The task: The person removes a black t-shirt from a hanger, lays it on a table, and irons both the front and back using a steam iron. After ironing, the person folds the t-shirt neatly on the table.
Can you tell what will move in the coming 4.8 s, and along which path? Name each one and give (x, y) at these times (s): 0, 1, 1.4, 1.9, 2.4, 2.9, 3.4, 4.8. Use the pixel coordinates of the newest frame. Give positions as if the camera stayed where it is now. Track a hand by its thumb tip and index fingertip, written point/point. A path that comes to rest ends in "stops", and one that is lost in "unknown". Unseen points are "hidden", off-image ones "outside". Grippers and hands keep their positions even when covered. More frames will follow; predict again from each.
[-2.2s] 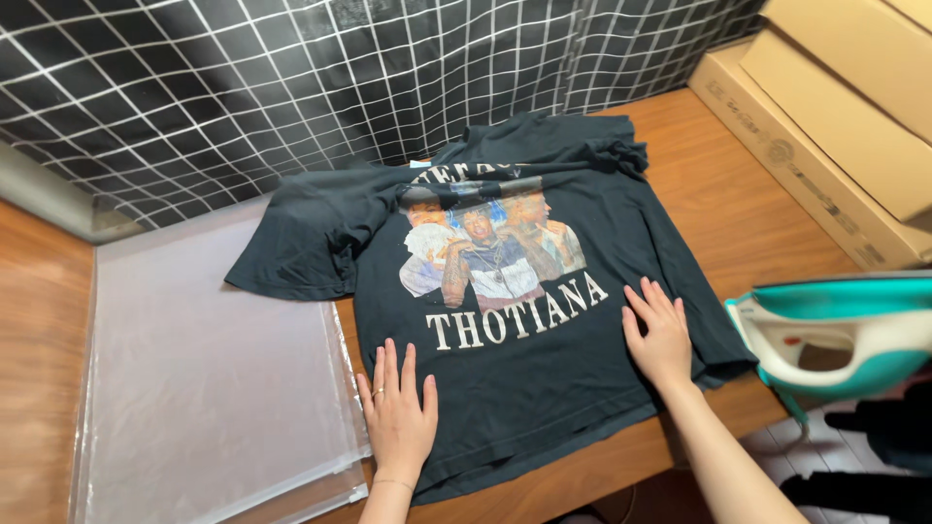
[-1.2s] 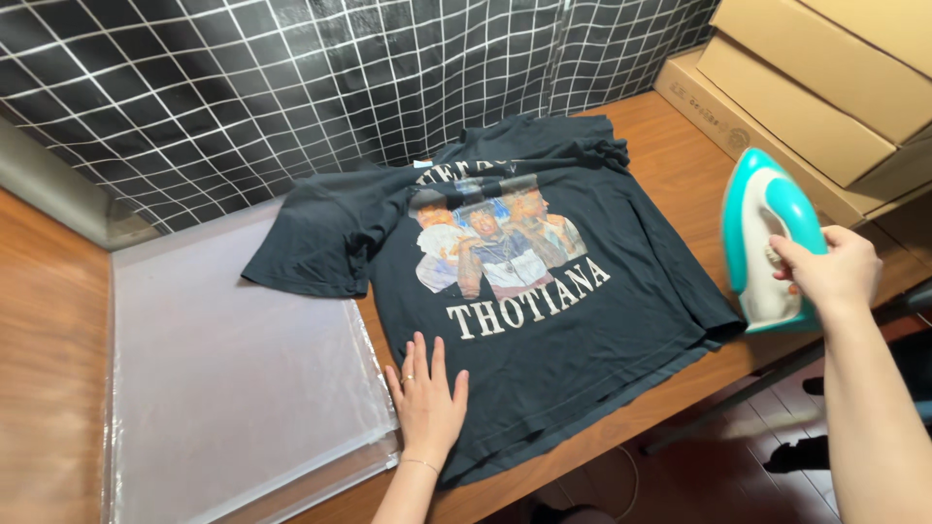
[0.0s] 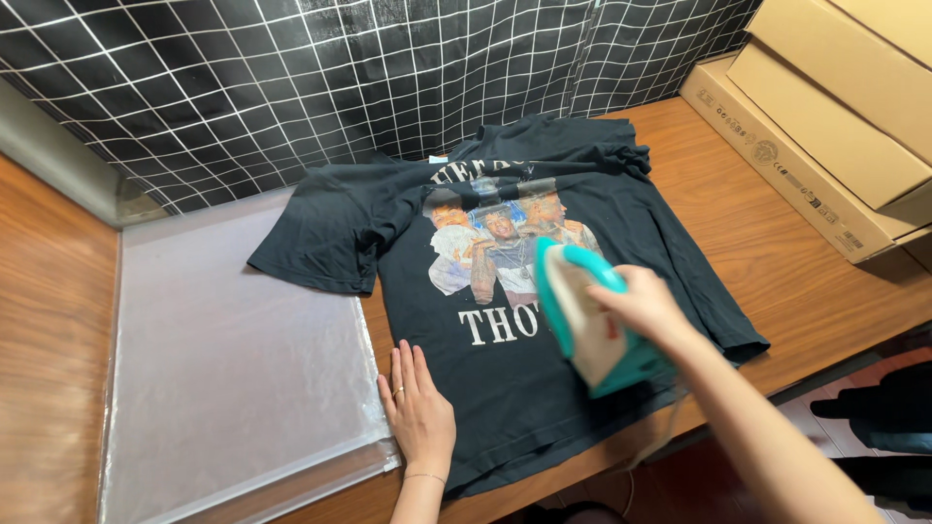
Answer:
teal and white steam iron: (594, 317) (743, 290) (727, 287) (745, 331) (707, 348) (727, 379) (571, 425) (602, 412)
left hand: (422, 388)/(416, 347) (542, 333)/(534, 304) (755, 240)/(713, 246) (777, 312)/(766, 330) (722, 329)/(717, 345) (748, 358)/(763, 386) (587, 399)/(589, 410) (670, 459)/(596, 392)
right hand: (594, 292)/(605, 302) (783, 243)/(762, 259) (787, 292)/(756, 304) (741, 320)/(739, 312) (757, 302)/(761, 296) (770, 308)/(783, 325) (777, 296)/(789, 310) (589, 386)/(580, 388)

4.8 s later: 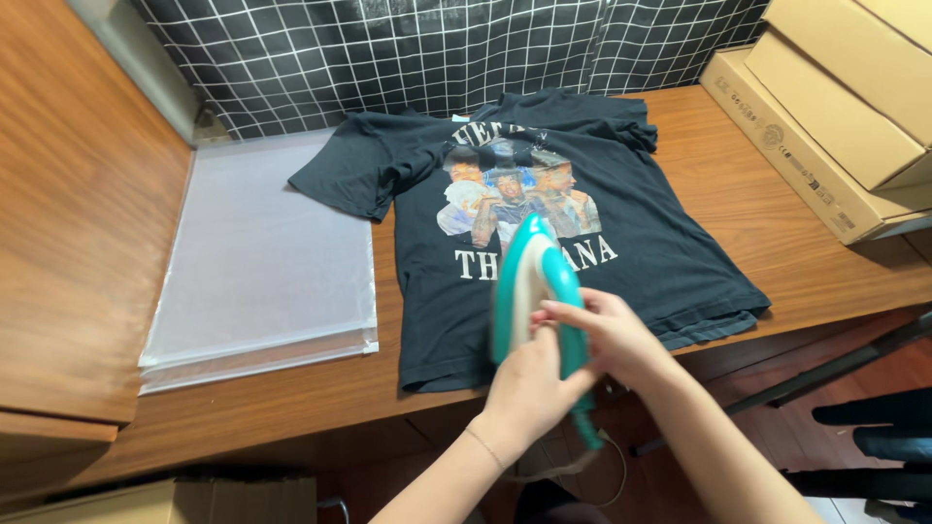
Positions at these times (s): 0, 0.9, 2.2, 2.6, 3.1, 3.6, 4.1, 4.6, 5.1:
black printed t-shirt: (517, 218) (517, 218) (517, 218) (517, 218) (548, 250) (554, 247) (567, 265) (589, 307) (592, 313)
teal and white steam iron: (539, 303) (847, 197) (799, 196) stops
left hand: (597, 368)/(552, 318) (424, 277)/(404, 257) (433, 291)/(417, 262) (364, 218)/(361, 206) (369, 180)/(350, 164) (409, 187)/(418, 171) (490, 312)/(498, 314) (509, 227)/(528, 205) (483, 263)/(473, 263)
right hand: (545, 306)/(539, 311) (838, 214)/(863, 216) (592, 250)/(592, 234) (478, 278)/(476, 253) (550, 331)/(542, 305) (555, 302)/(556, 301) (527, 301)/(539, 287) (605, 391)/(587, 399) (685, 426)/(675, 428)

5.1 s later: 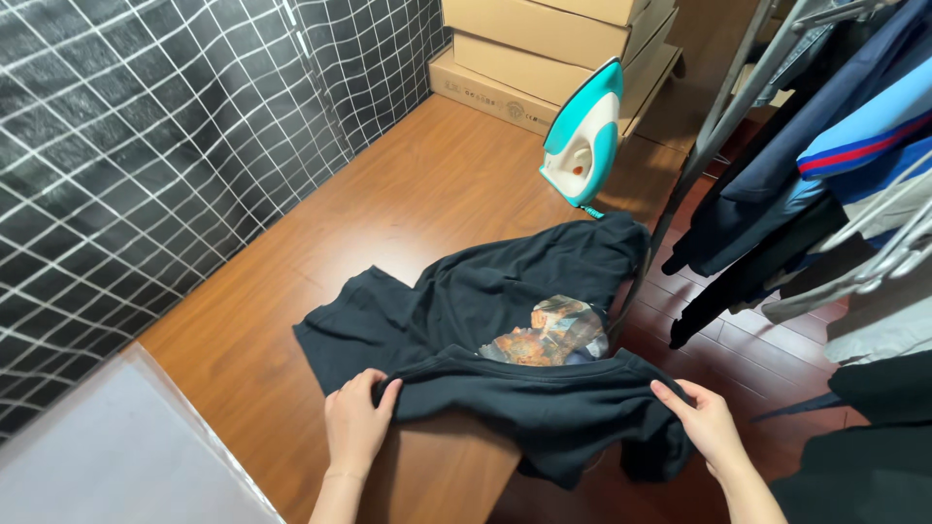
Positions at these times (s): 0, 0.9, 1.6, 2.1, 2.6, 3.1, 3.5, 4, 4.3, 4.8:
black printed t-shirt: (524, 352) (636, 488) outside outside outside (461, 418) (429, 387) (402, 340) (388, 323) (401, 315)
left hand: (396, 383)/(386, 388) outside outside outside outside outside/(213, 523) (203, 409)/(205, 421) (204, 353)/(204, 370) (189, 327)/(188, 343) (193, 383)/(201, 406)
right hand: (653, 383)/(646, 388) (720, 380)/(715, 383) (734, 440)/(741, 441) (753, 419)/(730, 405) (686, 326)/(681, 320) (494, 202)/(486, 197) (430, 212)/(425, 209) (385, 186)/(381, 182) (368, 170)/(365, 169) (379, 189)/(371, 165)

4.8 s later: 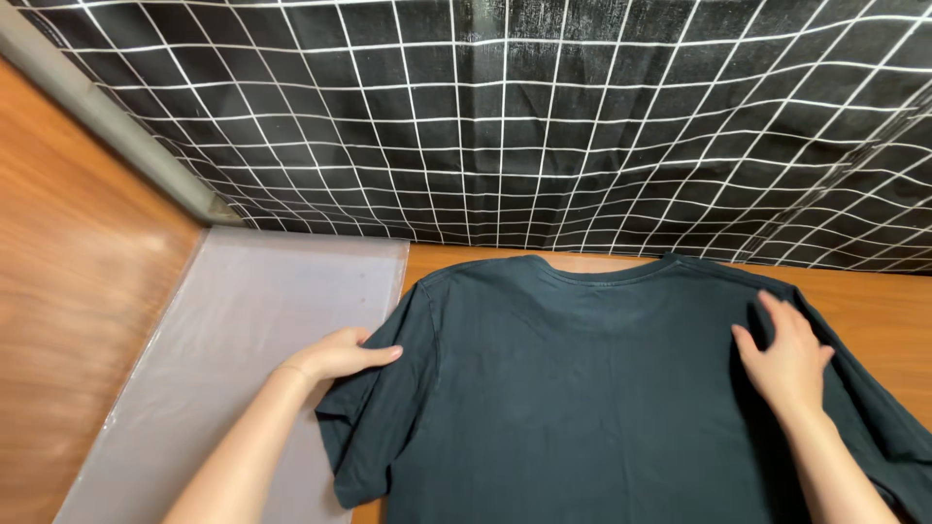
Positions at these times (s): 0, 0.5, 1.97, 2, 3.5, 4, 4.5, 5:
black printed t-shirt: (597, 444) (613, 482) outside stops
teal and white steam iron: outside outside outside outside outside outside outside (333, 449)
left hand: (402, 352)/(391, 361) (275, 372)/(265, 379) (336, 358)/(321, 334) (365, 362)/(354, 335) (474, 498)/(468, 452) (466, 496)/(468, 457) (323, 401)/(324, 367) (311, 403)/(303, 368)
right hand: (738, 330)/(760, 296) (913, 435)/outside (874, 441)/(906, 422) (862, 438)/(895, 415) outside outside outside (290, 411)/(313, 438)

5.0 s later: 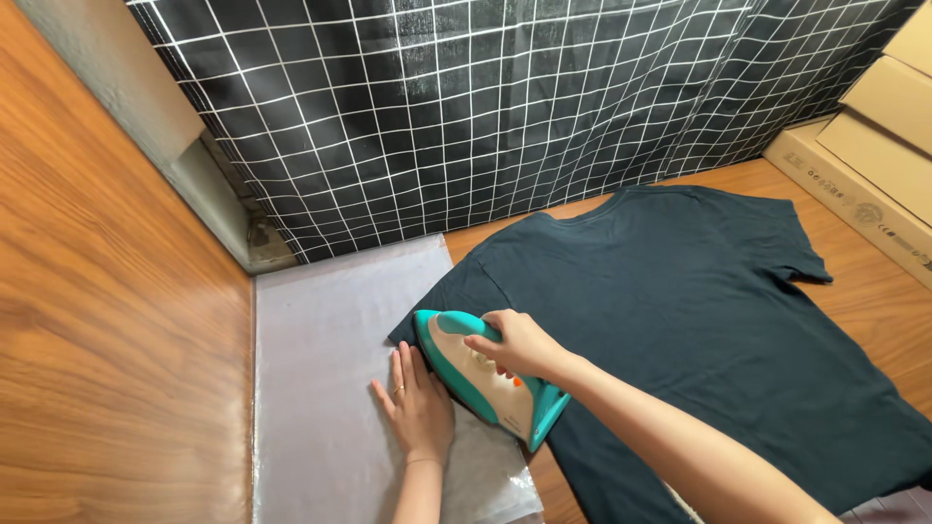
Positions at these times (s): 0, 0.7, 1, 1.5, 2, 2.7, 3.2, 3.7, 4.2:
teal and white steam iron: (488, 376) (550, 322) (543, 325) (551, 330) (691, 259) (628, 286) (546, 312) (542, 314) (574, 308)
left hand: (428, 376)/(412, 349) (429, 378)/(413, 348) (444, 353)/(439, 338) (563, 279)/(559, 297) (724, 229)/(710, 238) (655, 245)/(645, 261) (546, 258)/(546, 274) (522, 378)/(498, 356) (520, 376)/(497, 354)
right hand: (465, 342)/(491, 351) (559, 267)/(548, 285) (704, 254)/(696, 263) (731, 257)/(731, 243) (746, 256)/(735, 244) (736, 255)/(729, 243) (738, 253)/(729, 241) (657, 257)/(645, 249) (606, 292)/(616, 301)

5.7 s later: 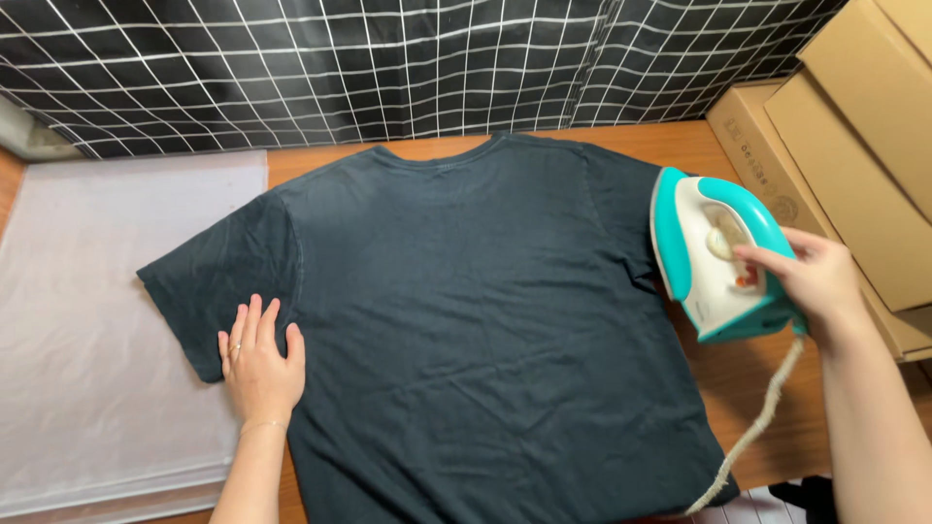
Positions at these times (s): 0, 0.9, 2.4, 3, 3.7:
teal and white steam iron: (721, 255) (652, 361) (331, 456) (341, 493) (422, 505)
left hand: (290, 330)/(277, 303) (575, 336)/(573, 321) (297, 442)/(311, 466) outside outside/(305, 517)
right hand: (733, 253)/(747, 261) (713, 333)/(679, 336) (616, 348)/(616, 329) outside outside

